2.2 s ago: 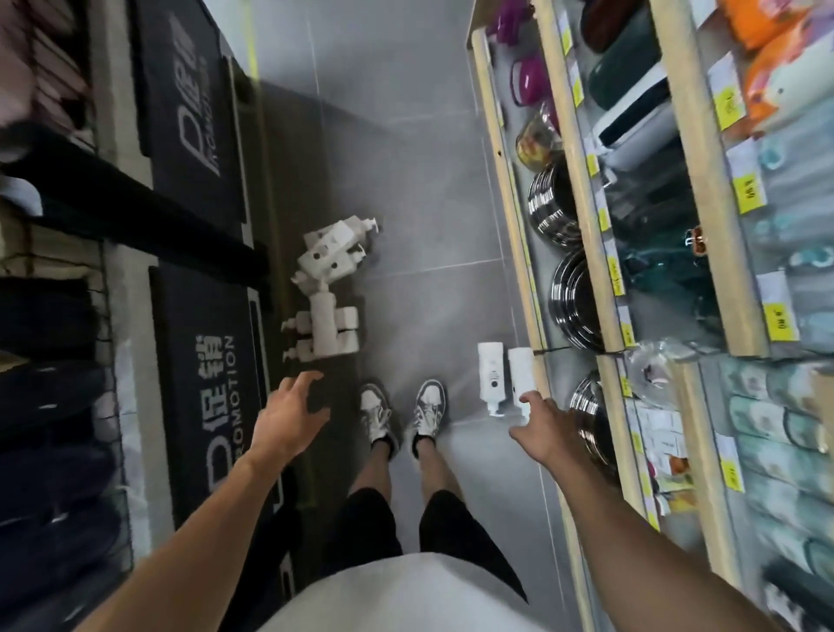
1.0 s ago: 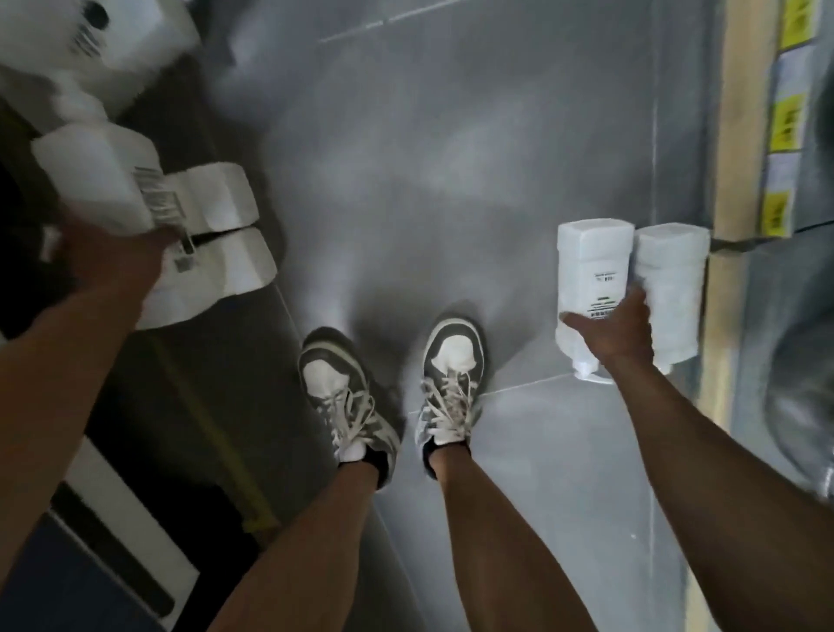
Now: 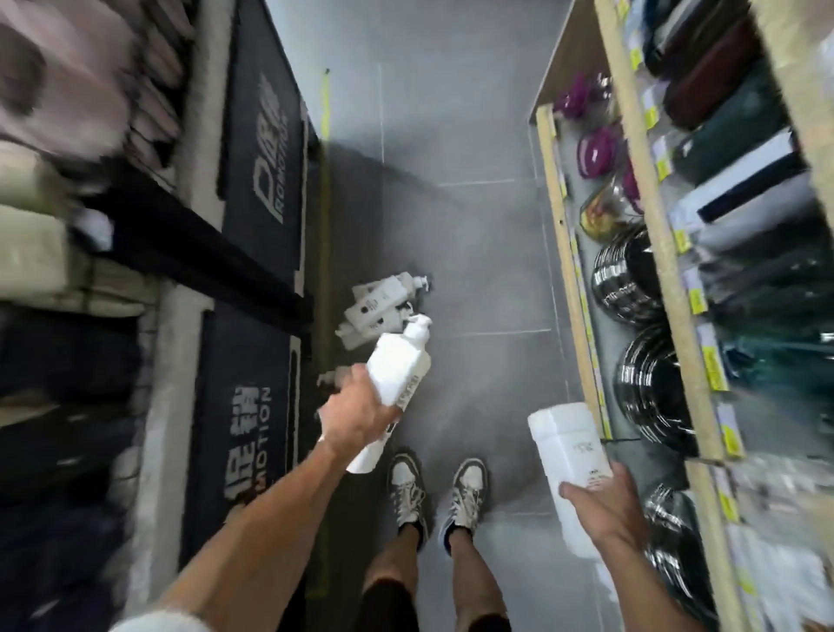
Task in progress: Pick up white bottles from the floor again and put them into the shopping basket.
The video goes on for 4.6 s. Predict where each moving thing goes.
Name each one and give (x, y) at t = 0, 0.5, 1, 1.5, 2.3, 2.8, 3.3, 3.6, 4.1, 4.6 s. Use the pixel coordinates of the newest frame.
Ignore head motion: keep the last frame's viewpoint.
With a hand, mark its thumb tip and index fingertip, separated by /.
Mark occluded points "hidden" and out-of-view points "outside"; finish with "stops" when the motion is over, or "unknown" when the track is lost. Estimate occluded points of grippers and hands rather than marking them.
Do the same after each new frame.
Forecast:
white pump bottle: (388, 391) (272, 544) outside outside outside hidden hidden hidden hidden hidden
white pump bottle: (576, 480) (535, 496) (416, 447) (343, 551) outside outside outside outside hidden hidden
left hand: (400, 408)/(364, 380) (295, 579)/(254, 513) outside outside outside unknown
right hand: (556, 490)/(592, 470) (518, 560)/(553, 500) (428, 504)/(408, 440) (363, 617)/(322, 538) outside outside unknown

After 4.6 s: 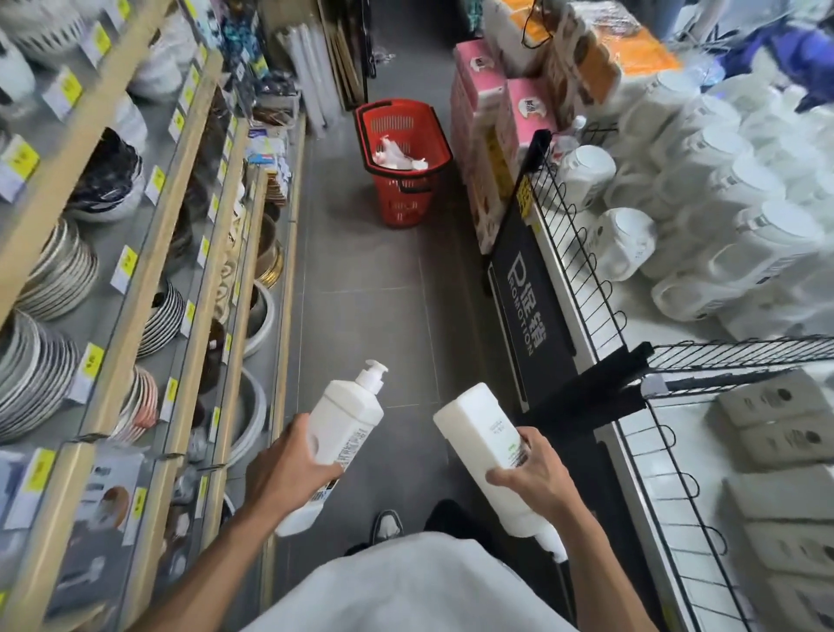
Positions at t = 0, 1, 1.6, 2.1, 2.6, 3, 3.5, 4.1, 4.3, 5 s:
white pump bottle: (334, 443) (351, 229) (308, 156) (313, 113) (309, 89) (290, 63) (292, 42) (331, 18) (344, 17) (377, 47)
white pump bottle: (493, 461) (455, 243) (407, 167) (402, 127) (396, 99) (375, 75) (368, 68) (380, 51) (379, 48) (370, 65)
left hand: (343, 466)/(314, 427) (364, 243)/(338, 224) (317, 167)/(298, 153) (320, 123)/(303, 108) (317, 94)/(299, 87) (297, 66)/(282, 62) (297, 47)/(284, 39) (331, 23)/(324, 14) (340, 22)/(338, 12) (371, 46)/(377, 45)
right hand: (486, 478)/(509, 437) (449, 245)/(465, 233) (399, 164)/(419, 163) (395, 124)/(414, 122) (391, 96)/(405, 94) (368, 71)/(385, 73) (361, 66)/(378, 68) (373, 48)/(392, 56) (371, 41)/(393, 59) (365, 60)/(376, 78)

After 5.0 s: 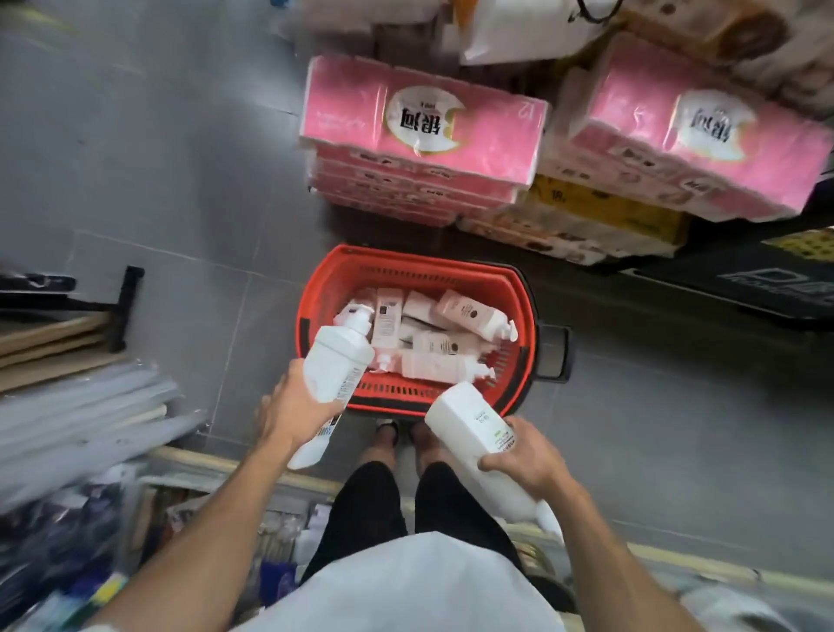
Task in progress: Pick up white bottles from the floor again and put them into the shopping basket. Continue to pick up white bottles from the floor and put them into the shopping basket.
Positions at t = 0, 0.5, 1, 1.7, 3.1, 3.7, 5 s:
white pump bottle: (331, 382) (372, 336) (392, 308) (434, 302) hidden hidden hidden
white pump bottle: (485, 450) (470, 357) (444, 327) (454, 330) hidden hidden hidden
left hand: (344, 405)/(310, 374) (382, 345)/(352, 316) (374, 306)/(375, 294) (414, 314)/(416, 288) (803, 625)/(825, 608) outside outside
right hand: (478, 466)/(496, 434) (457, 361)/(482, 341) (434, 346)/(430, 330) (474, 345)/(477, 324) outside outside outside

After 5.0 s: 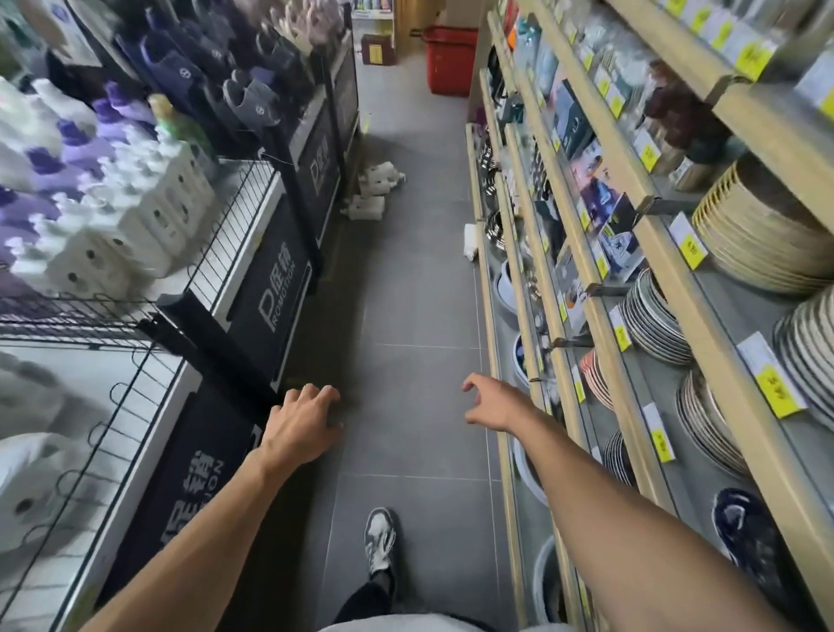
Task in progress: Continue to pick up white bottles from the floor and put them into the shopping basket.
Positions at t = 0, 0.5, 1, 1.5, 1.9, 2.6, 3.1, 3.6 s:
left hand: (343, 423)/(338, 393) (336, 313)/(337, 291) (355, 247)/(354, 232) (366, 199)/(363, 188) (363, 159)/(361, 149) (374, 124)/(372, 116) (382, 107)/(379, 101) (365, 93)/(364, 89)
right hand: (468, 417)/(464, 389) (447, 320)/(446, 303) (442, 252)/(440, 245) (438, 205)/(437, 196) (425, 164)/(424, 156) (429, 126)/(431, 118) (432, 110)/(433, 105) (419, 106)/(422, 102)

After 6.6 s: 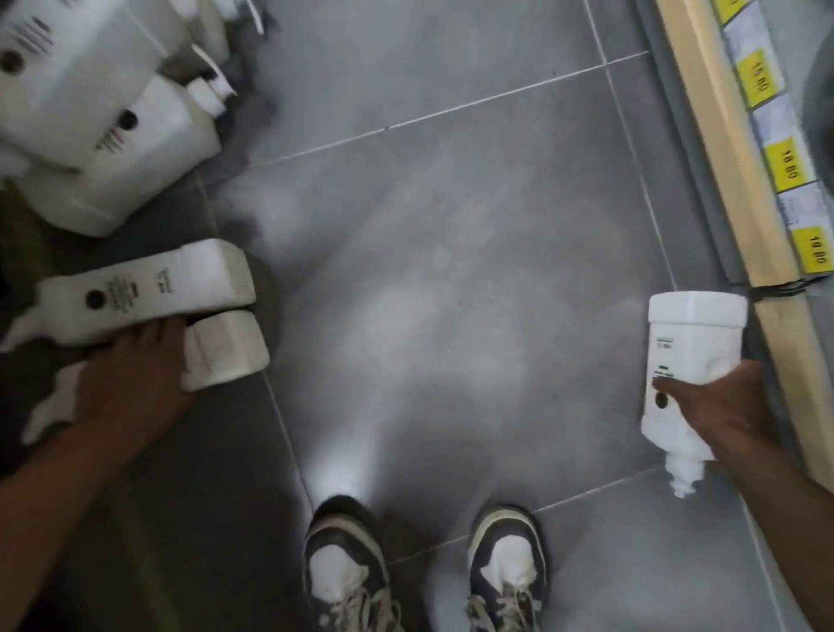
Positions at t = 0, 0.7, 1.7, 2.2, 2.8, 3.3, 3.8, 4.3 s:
white pump bottle: (163, 365) outside hidden hidden hidden hidden hidden hidden
white pump bottle: (692, 381) (754, 419) hidden hidden hidden hidden hidden hidden
left hand: (186, 396)/(163, 338) outside unknown
right hand: (642, 379)/(695, 382) (827, 583)/outside unknown

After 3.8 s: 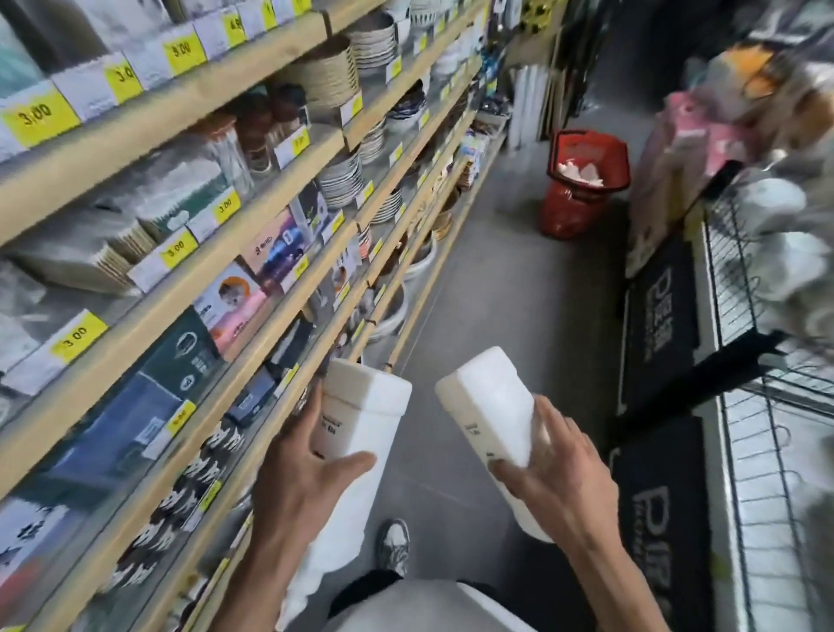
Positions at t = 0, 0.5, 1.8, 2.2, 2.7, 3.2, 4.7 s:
white pump bottle: (341, 469) (366, 331) (484, 117) (507, 103) (552, 79) (556, 49) (597, 18)
white pump bottle: (504, 440) (512, 348) (575, 161) (586, 140) (628, 107) (622, 81) (646, 49)
left hand: (374, 461)/(313, 370) (387, 335)/(366, 256) (500, 120)/(484, 69) (522, 101)/(505, 66) (563, 81)/(548, 44) (566, 52)/(553, 21) (604, 19)/(594, 3)
right hand: (496, 465)/(530, 400) (499, 371)/(543, 320) (563, 174)/(599, 142) (576, 150)/(610, 125) (620, 115)/(645, 95) (615, 88)/(638, 68) (639, 53)/(659, 42)

